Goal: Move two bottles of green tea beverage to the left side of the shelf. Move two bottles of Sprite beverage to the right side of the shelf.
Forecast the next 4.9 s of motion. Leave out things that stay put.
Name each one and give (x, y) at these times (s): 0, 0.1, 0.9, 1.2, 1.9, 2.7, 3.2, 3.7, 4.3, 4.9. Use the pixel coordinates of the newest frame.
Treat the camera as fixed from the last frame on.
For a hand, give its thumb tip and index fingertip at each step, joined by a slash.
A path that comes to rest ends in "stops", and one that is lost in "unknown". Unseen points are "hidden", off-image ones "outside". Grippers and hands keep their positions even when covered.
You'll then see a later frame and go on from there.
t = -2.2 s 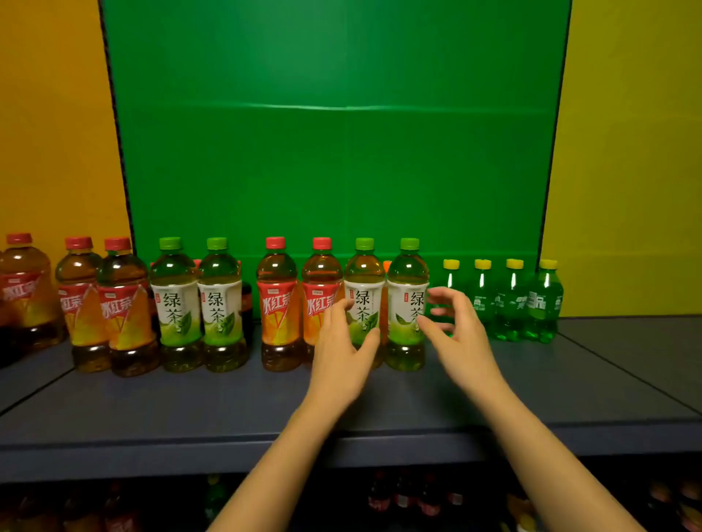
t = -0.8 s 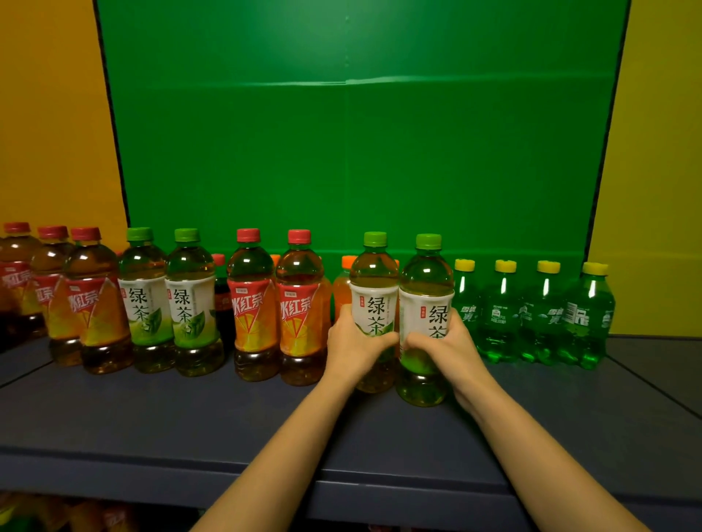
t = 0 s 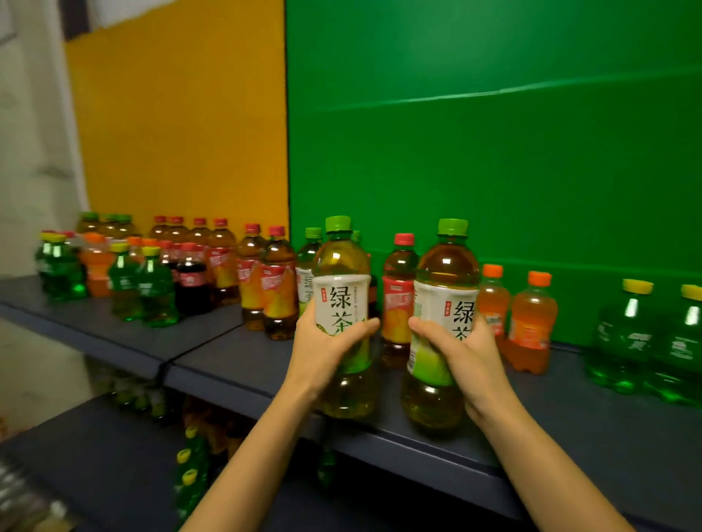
green tea bottle: (342, 318) (287, 325) outside outside outside (19, 253) (13, 250) (13, 250) (13, 250) hidden
green tea bottle: (443, 324) (393, 326) (65, 317) (41, 296) (70, 264) (77, 260) (86, 260) stops
small green Sprite bottle: (48, 265) (48, 265) (48, 265) (48, 265) (48, 265) (48, 265) (48, 265) (50, 263) (24, 264) outside
small green Sprite bottle: (66, 269) (66, 269) (66, 269) (66, 269) (66, 269) (66, 269) (66, 269) (65, 269) (38, 273) (22, 327)
left hand: (378, 323)/(356, 297) (321, 330)/(303, 302) outside outside outside (25, 260)/(32, 246) outside (54, 271)/(55, 253) (32, 270)/(36, 254) outside/(16, 279)
right hand: (409, 323)/(424, 295) (360, 326)/(378, 299) (22, 317)/(65, 293) (3, 296)/(40, 277) (43, 263)/(75, 252) (52, 259)/(91, 252) (38, 254)/(53, 240) (43, 274)/(70, 251) (9, 275)/(45, 257) outside/(21, 305)

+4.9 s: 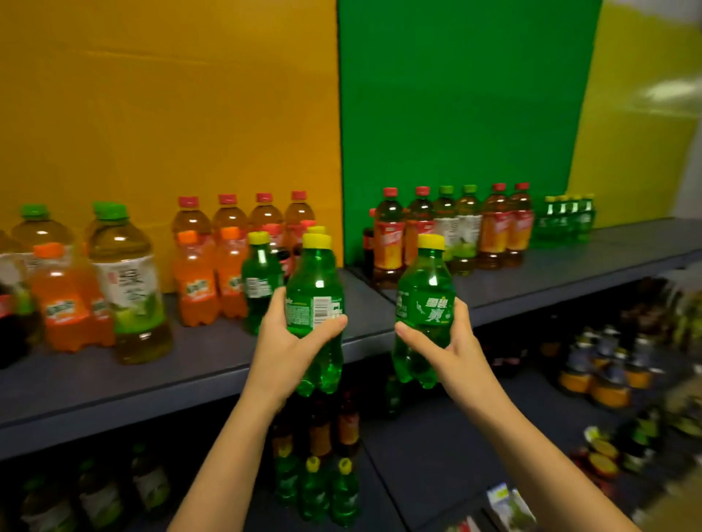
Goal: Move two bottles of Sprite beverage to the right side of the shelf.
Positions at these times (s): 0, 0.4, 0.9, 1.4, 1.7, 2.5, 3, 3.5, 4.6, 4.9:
small green Sprite bottle: (315, 314) (505, 292) (600, 250) (636, 237) (635, 223) (596, 226) (594, 225) (588, 225) (579, 225) (579, 225)
small green Sprite bottle: (424, 312) (607, 303) (684, 256) outside (680, 222) (618, 215) (608, 222) (605, 223) (598, 222) (598, 222)
left hand: (347, 317)/(322, 284) (535, 298)/(514, 274) (627, 253)/(612, 235) (665, 237)/(643, 224) (666, 222)/(633, 210) (616, 230)/(595, 217) (622, 232)/(588, 221) (615, 233)/(586, 224) (600, 231)/(577, 220) (601, 231)/(578, 220)
right hand: (398, 327)/(422, 288) (586, 312)/(607, 280) (663, 261)/(688, 238) (694, 239)/outside (676, 227)/(673, 210) (619, 223)/(612, 207) (612, 233)/(601, 216) (610, 234)/(600, 219) stops

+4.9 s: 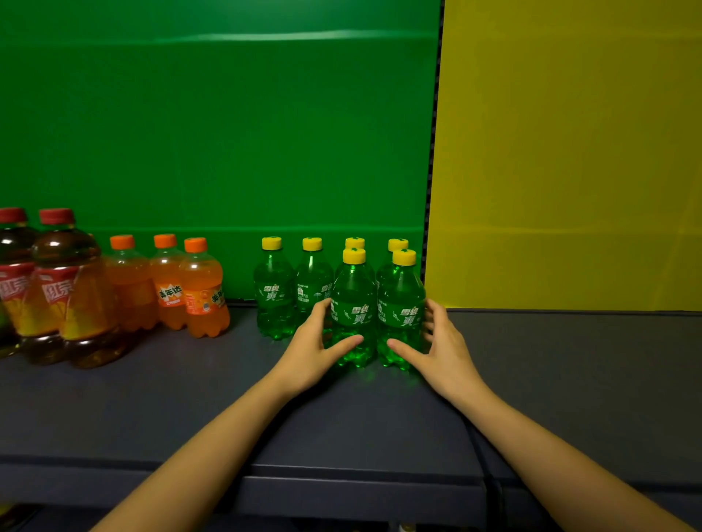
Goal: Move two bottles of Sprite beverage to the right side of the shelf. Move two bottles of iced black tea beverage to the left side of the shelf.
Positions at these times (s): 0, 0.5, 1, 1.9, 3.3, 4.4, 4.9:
red-capped iced black tea bottle: (22, 287) (22, 287) (22, 287) (50, 288) outside outside outside
red-capped iced black tea bottle: (75, 289) (75, 289) (75, 289) (89, 291) outside outside outside
left hand: (361, 337)/(341, 297) (254, 335)/(256, 337) (32, 342)/(28, 337) (70, 317)/(57, 289) outside outside outside
right hand: (385, 342)/(419, 294) (364, 339)/(360, 329) (159, 340)/(144, 329) (46, 318)/(104, 277) outside outside outside

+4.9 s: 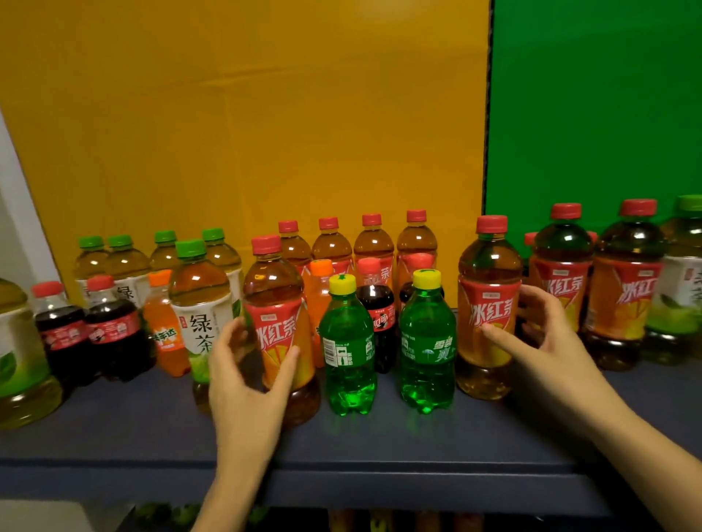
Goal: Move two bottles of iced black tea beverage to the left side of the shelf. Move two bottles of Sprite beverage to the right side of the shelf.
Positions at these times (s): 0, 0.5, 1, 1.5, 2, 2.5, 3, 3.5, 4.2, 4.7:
small green Sprite bottle: (347, 344) (347, 344) (353, 339) (370, 356) (621, 366) outside outside outside outside outside
small green Sprite bottle: (427, 341) (427, 341) (426, 341) (451, 361) outside outside outside outside outside outside
left hand: (300, 348)/(245, 314) (380, 371)/(319, 307) (394, 368)/(329, 326) (409, 385)/(377, 335) outside/(648, 346) outside outside outside outside outside
right hand: (481, 326)/(510, 277) (420, 354)/(447, 291) (393, 372)/(432, 314) (413, 382)/(449, 328) outside outside outside outside outside outside

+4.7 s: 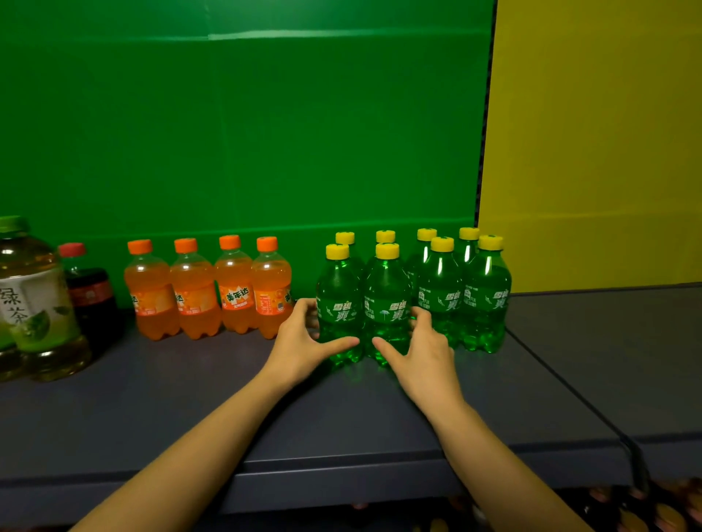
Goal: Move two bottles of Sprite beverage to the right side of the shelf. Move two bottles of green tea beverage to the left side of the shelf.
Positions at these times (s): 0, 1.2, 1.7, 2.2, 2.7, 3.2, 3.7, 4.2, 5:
green tea bottle: (7, 324) (7, 324) (7, 324) (7, 324) (7, 324) (7, 324) (7, 324) (7, 324) outside
left hand: (357, 342)/(325, 309) (358, 331)/(328, 296) (378, 330)/(320, 285) (379, 326)/(344, 278) (322, 316)/(290, 292) (32, 427)/(23, 432) outside outside (15, 340)/outside
right hand: (372, 336)/(412, 302) (385, 326)/(415, 304) (430, 306)/(470, 289) (457, 316)/(483, 277) (500, 302)/(518, 283) (295, 394)/(289, 391) (45, 402)/(39, 393) (25, 335)/(75, 290) outside/(69, 300)

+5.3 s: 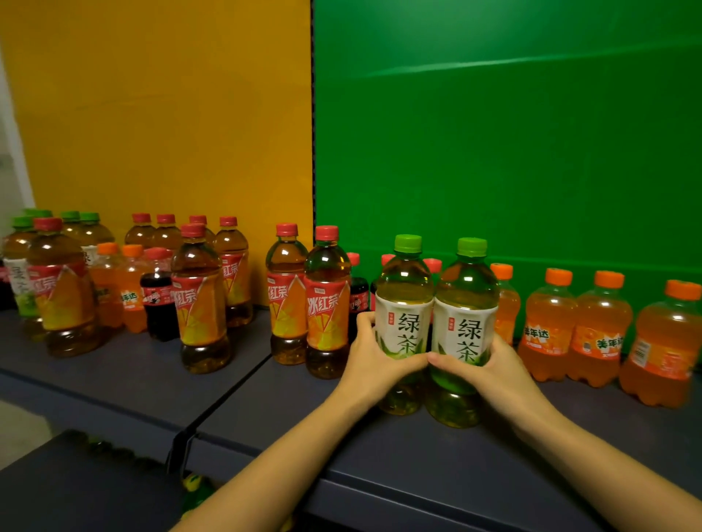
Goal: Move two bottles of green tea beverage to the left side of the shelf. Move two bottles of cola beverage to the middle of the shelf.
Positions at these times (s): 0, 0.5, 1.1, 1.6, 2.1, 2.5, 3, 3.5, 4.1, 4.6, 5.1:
green tea bottle: (404, 324) (246, 310) outside outside outside outside outside stops
green tea bottle: (463, 331) (355, 311) outside outside outside outside stops
small cola bottle: outside outside outside outside outside outside outside outside outside outside (15, 271)
small cola bottle: (16, 273) (16, 273) (16, 273) (16, 273) (16, 273) (16, 273) (16, 273) (16, 273) (17, 277) outside outside
left hand: (435, 359)/(394, 315) (277, 332)/(261, 291) outside outside outside outside outside outside outside outside (13, 280)/(0, 255)
right hand: (429, 363)/(440, 321) (315, 343)/(334, 308) outside outside outside outside outside outside/(6, 259) outside/(31, 269) outside/(5, 271) outside

